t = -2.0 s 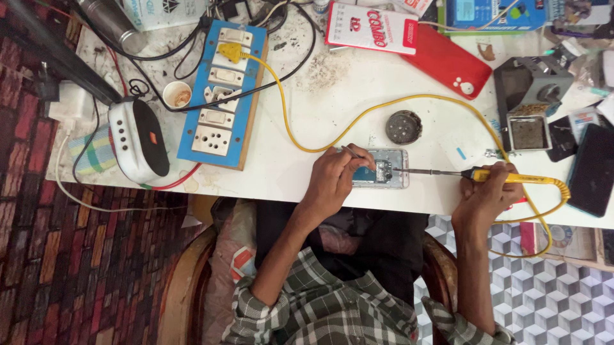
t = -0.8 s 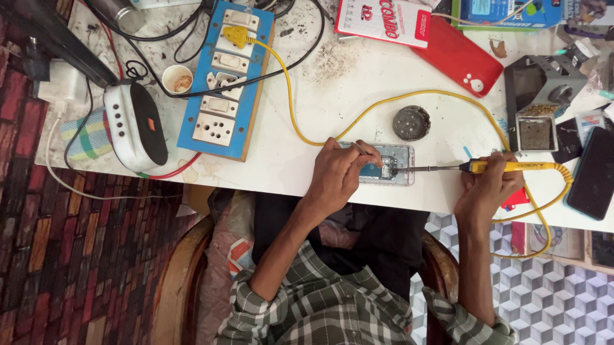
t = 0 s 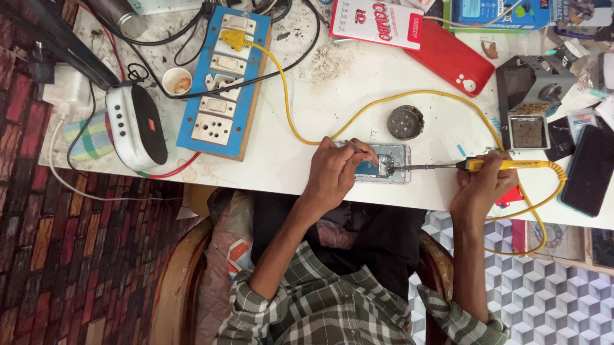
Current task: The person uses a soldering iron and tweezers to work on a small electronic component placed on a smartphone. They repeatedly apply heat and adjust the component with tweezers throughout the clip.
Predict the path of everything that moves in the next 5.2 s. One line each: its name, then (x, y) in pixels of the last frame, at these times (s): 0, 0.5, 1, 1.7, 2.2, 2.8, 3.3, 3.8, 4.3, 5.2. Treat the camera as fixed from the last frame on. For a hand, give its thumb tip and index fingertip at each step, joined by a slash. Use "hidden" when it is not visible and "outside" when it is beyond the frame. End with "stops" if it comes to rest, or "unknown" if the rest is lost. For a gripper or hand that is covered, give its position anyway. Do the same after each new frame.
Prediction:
yellow soldering iron: (473, 165) (477, 163) (475, 160) (478, 163) (477, 163) (482, 169) (471, 204) (454, 217) (472, 213) (457, 204)
right hand: (496, 152)/(496, 157) (501, 151)/(499, 158) (501, 146)/(497, 153) (504, 149)/(496, 159) (504, 151)/(500, 156) (499, 154)/(496, 162) (490, 200)/(475, 210) (475, 213)/(457, 220) (504, 211)/(483, 212) (485, 200)/(472, 205)

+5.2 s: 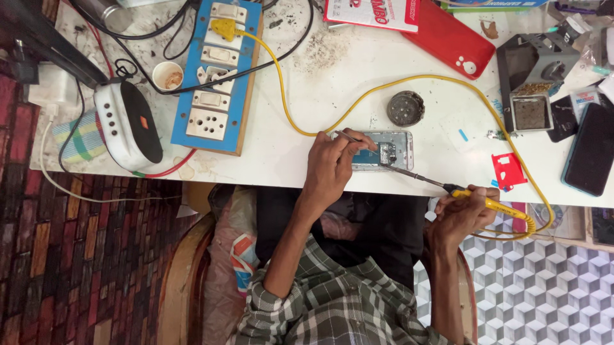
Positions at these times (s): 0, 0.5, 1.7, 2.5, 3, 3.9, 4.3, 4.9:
yellow soldering iron: (459, 193) (475, 194) (518, 187) (528, 184) (495, 172) (501, 158) (487, 160) (484, 159)
right hand: (487, 188)/(473, 193) (504, 196)/(488, 195) (520, 203)/(534, 191) (559, 191)/(530, 186) (524, 163)/(508, 177) (537, 167)/(512, 161) (517, 151)/(507, 155) (515, 149)/(502, 157)

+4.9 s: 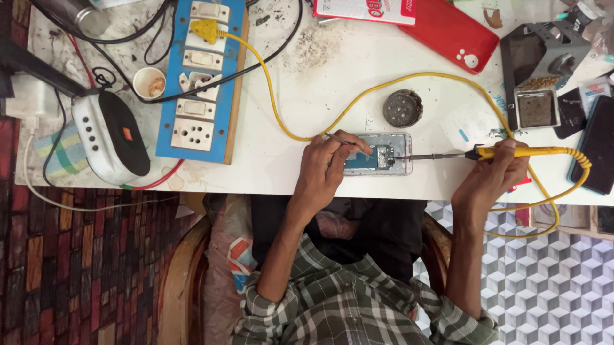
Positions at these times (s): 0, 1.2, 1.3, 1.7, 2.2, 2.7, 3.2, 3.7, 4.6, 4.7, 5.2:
yellow soldering iron: (484, 153) (486, 152) (485, 151) (481, 150) (483, 151) (480, 150) (473, 147) stops
right hand: (516, 143)/(503, 151) (515, 142)/(507, 150) (515, 142)/(505, 149) (509, 138)/(497, 151) (514, 141)/(501, 152) (512, 140)/(500, 147) (503, 134)/(491, 149) (499, 136)/(489, 148) (507, 138)/(495, 151) (506, 136)/(492, 148) (501, 133)/(489, 142)

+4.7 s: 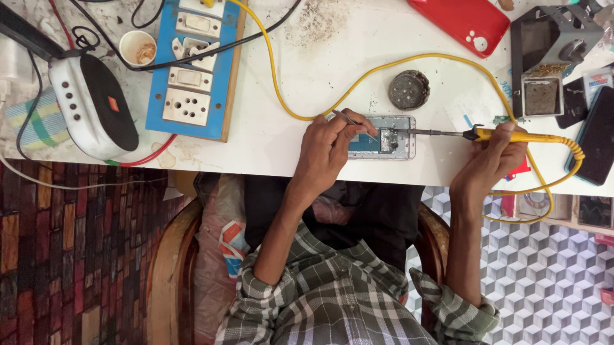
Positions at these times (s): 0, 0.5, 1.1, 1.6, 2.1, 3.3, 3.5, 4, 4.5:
right hand: (513, 125)/(497, 138) (509, 121)/(494, 131) (506, 122)/(494, 133) (507, 121)/(496, 129) (507, 123)/(498, 127) (506, 125)/(495, 132) (501, 123)/(491, 128) (505, 124)/(496, 130) (513, 126)/(497, 134)

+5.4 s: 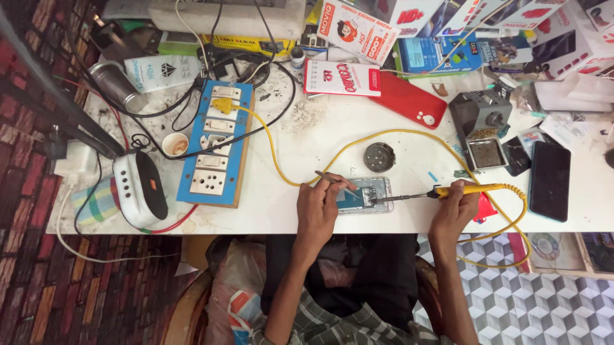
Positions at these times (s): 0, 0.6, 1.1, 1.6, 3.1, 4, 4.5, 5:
left hand: (340, 178)/(346, 186) (335, 186)/(346, 186) (338, 187)/(349, 188) (348, 188)/(355, 191) (334, 179)/(349, 181) (330, 184)/(344, 182) (333, 189)/(346, 186) (343, 190)/(352, 195)
right hand: (461, 182)/(452, 189) (474, 184)/(461, 196) (463, 186)/(456, 189) (459, 186)/(454, 188) (466, 191)/(461, 191) (471, 189)/(468, 190) (467, 191)/(470, 189) (467, 186)/(466, 186)

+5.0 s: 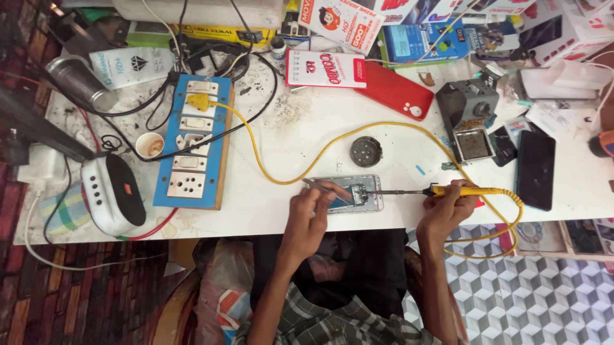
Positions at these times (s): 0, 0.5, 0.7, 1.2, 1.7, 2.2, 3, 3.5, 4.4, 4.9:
yellow soldering iron: (437, 192) (436, 191) (437, 190) (435, 189) (436, 190) (436, 189) (436, 192) (433, 188) (427, 186) (426, 185)
metal tweezers: (326, 191) (339, 193) (341, 199) (339, 203) (318, 207) (329, 207) (324, 193) (300, 186) (328, 185) (329, 179)
left hand: (332, 192)/(341, 197) (343, 190)/(353, 199) (342, 197)/(350, 201) (345, 201)/(352, 204) (330, 217)/(320, 194) (324, 216)/(321, 207) (329, 206)/(318, 178) (307, 181)/(323, 182) (334, 187)/(341, 181) (334, 179)/(340, 174)
right hand: (458, 183)/(457, 183) (460, 183)/(455, 184) (459, 182)/(453, 184) (457, 182)/(452, 184) (458, 182)/(452, 182) (457, 181)/(451, 183) (456, 183)/(452, 187) (453, 179)/(447, 184) (446, 177)/(438, 183) (445, 177)/(438, 182)

